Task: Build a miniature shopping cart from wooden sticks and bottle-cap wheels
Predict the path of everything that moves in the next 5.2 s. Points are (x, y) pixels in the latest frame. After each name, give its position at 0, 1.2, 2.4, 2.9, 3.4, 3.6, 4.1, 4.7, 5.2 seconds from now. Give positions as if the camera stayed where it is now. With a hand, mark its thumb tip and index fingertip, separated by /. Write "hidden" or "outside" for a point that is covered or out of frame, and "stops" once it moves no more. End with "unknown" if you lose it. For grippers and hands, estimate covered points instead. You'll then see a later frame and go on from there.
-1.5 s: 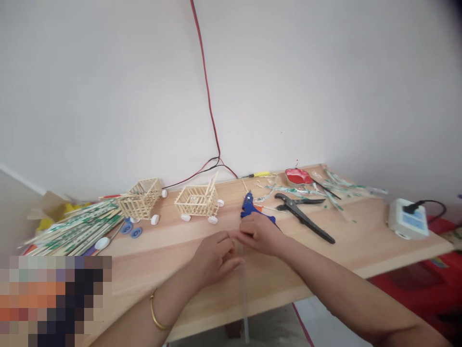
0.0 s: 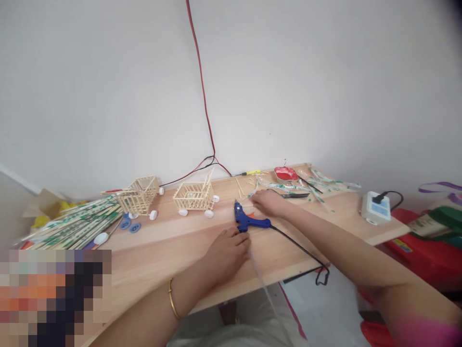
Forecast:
thin dark paintbrush: (308, 183) (308, 182) hidden (302, 174) (313, 164) (304, 166) (310, 164) (309, 170) (310, 175)
left hand: (250, 255)/(252, 244) (254, 242)/(258, 240) (246, 242)/(233, 249) (247, 242)/(233, 249) (247, 243)/(233, 250) (247, 243)/(234, 251) (248, 244)/(234, 251) (230, 223)/(224, 233) (215, 206)/(203, 197)
right hand: (254, 203)/(255, 205) (312, 178)/(315, 187) unknown

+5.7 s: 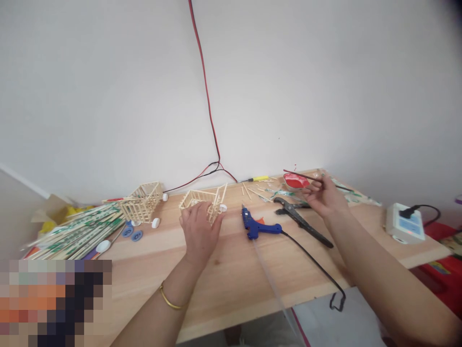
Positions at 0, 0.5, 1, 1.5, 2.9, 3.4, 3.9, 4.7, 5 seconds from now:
thin dark paintbrush: (316, 180) (266, 175) (261, 174) (261, 172) (260, 165) (264, 162) (261, 159) stops
left hand: (221, 214)/(211, 204) (214, 216)/(209, 208) stops
right hand: (319, 169)/(320, 182) (270, 163)/(267, 174) (262, 163)/(261, 174) (261, 162)/(259, 173) (252, 162)/(250, 174) (250, 162)/(249, 172) (249, 159)/(248, 169) (246, 159)/(248, 168) (243, 163)/(245, 171)

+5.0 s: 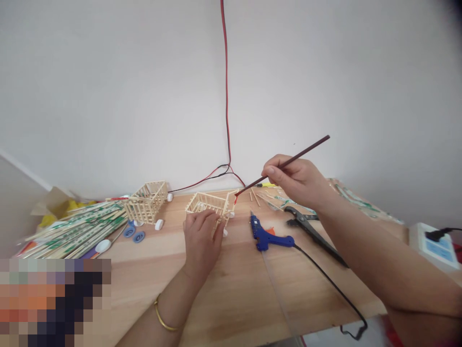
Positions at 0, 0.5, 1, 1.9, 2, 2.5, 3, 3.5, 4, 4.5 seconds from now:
thin dark paintbrush: (283, 165) (280, 163) (284, 164) (286, 166) (284, 166) (281, 166) (286, 168) (326, 191) (323, 199) (316, 196)
left hand: (222, 221)/(221, 218) (221, 222)/(221, 219) (221, 222)/(221, 218) (221, 221)/(221, 219) (221, 222)/(221, 219) (221, 222)/(220, 219) (217, 220)/(217, 216) (188, 209)/(190, 204) (190, 207)/(186, 201) (196, 209)/(191, 198)
right hand: (265, 169)/(264, 177) (263, 166)/(263, 175) (265, 168)/(266, 177) (268, 168)/(267, 177) (267, 169)/(267, 177) (263, 169)/(263, 177) (268, 171)/(267, 181) (318, 194)/(308, 187) (325, 204)/(314, 197) (323, 202)/(310, 194)

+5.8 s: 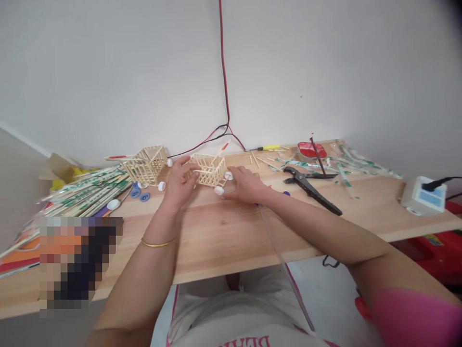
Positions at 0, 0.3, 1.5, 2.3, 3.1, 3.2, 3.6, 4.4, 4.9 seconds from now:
miniature wooden stick shopping cart: (209, 170) (207, 168) (206, 170) (201, 171) (202, 170) (201, 171) stops
left hand: (197, 172)/(200, 169) (195, 170)/(197, 166) (198, 175)/(195, 159) (203, 183)/(198, 171) unknown
right hand: (221, 197)/(226, 170) (219, 191)/(224, 167) (220, 192)/(221, 181) (218, 192)/(217, 180) (217, 192)/(216, 179) stops

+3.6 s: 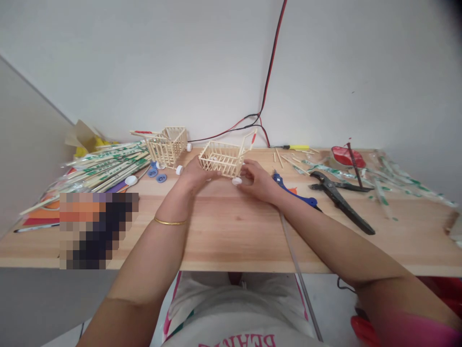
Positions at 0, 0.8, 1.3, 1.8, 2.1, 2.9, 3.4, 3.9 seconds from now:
left hand: (224, 175)/(220, 160) (225, 175)/(220, 157) (223, 175)/(218, 156) (222, 175)/(217, 161) (221, 175)/(218, 158) (216, 172)/(215, 152) (217, 159)/(214, 149) unknown

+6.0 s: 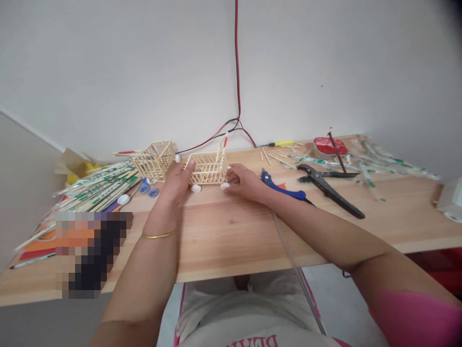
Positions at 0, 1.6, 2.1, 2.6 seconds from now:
right hand: (226, 190)/(226, 177) (225, 180)/(226, 181) stops

